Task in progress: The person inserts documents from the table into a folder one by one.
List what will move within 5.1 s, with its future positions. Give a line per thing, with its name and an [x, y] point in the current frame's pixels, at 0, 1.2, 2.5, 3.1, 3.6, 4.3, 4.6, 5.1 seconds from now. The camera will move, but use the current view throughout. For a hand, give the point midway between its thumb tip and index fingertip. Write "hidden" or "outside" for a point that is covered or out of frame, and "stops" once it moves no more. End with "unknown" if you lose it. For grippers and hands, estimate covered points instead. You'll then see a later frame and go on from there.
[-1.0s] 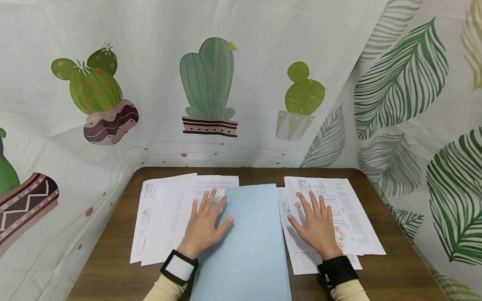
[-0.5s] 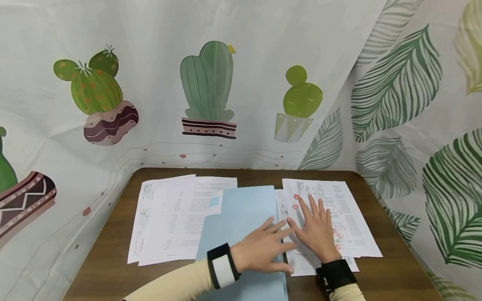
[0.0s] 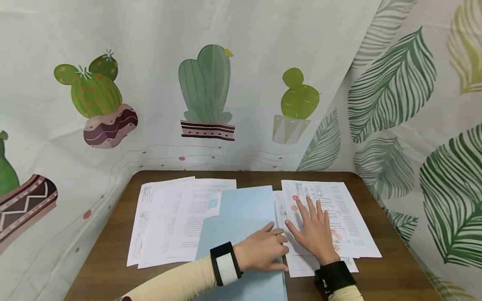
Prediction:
light blue folder: [241, 238] [219, 251] [206, 251] stops
left hand: [282, 262] [184, 231] [156, 255] [200, 252] [207, 254] stops
right hand: [287, 211] [256, 243] [257, 243] [258, 243] [258, 244] [212, 239] stops

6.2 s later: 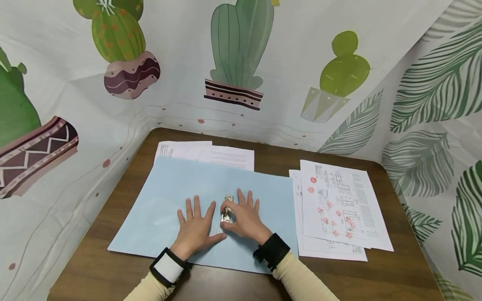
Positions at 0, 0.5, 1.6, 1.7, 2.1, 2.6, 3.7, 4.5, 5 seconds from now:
right hand: [218, 218] [217, 218] [225, 184] [226, 184] [226, 185] [227, 186] [234, 179] [280, 168] [316, 176]

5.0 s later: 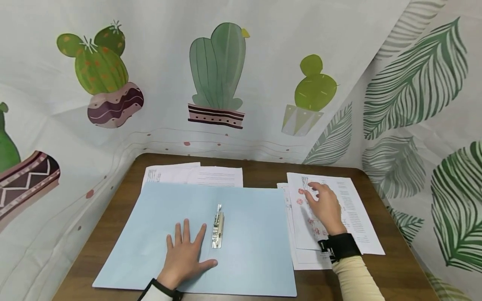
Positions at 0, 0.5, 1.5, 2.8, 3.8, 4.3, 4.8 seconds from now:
right hand: [302, 188] [333, 197] [342, 209] [336, 214] [340, 211] [354, 213] [358, 211]

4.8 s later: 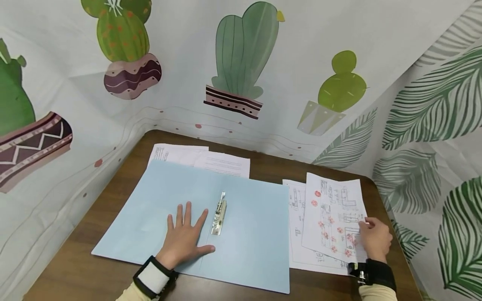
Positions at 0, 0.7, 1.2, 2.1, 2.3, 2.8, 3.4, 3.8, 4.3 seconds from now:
drawing sheet with red stamps: [334, 217] [346, 207] [317, 212] [262, 228] [256, 228] [254, 229] stops
right hand: [362, 220] [378, 210] [345, 216] [287, 227] [281, 228] [280, 228] stops

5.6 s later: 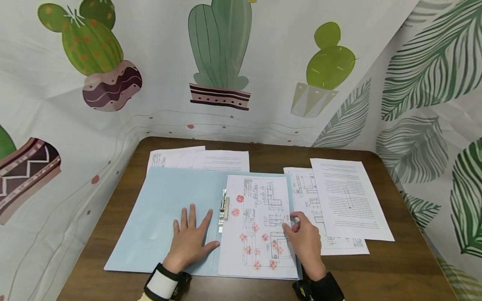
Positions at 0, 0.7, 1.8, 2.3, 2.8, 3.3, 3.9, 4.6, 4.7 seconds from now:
right hand: [284, 220] [284, 221] [284, 221] [283, 221] [284, 220] [296, 207] [329, 194] [359, 197] [362, 198]

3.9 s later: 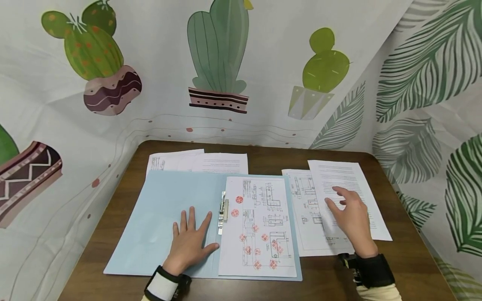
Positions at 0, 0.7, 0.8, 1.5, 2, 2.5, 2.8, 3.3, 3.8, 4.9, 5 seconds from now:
right hand: [327, 194] [357, 197] [359, 198] [368, 203] [369, 205] [367, 205] [367, 205] [368, 204] [376, 206] [383, 201] [387, 200]

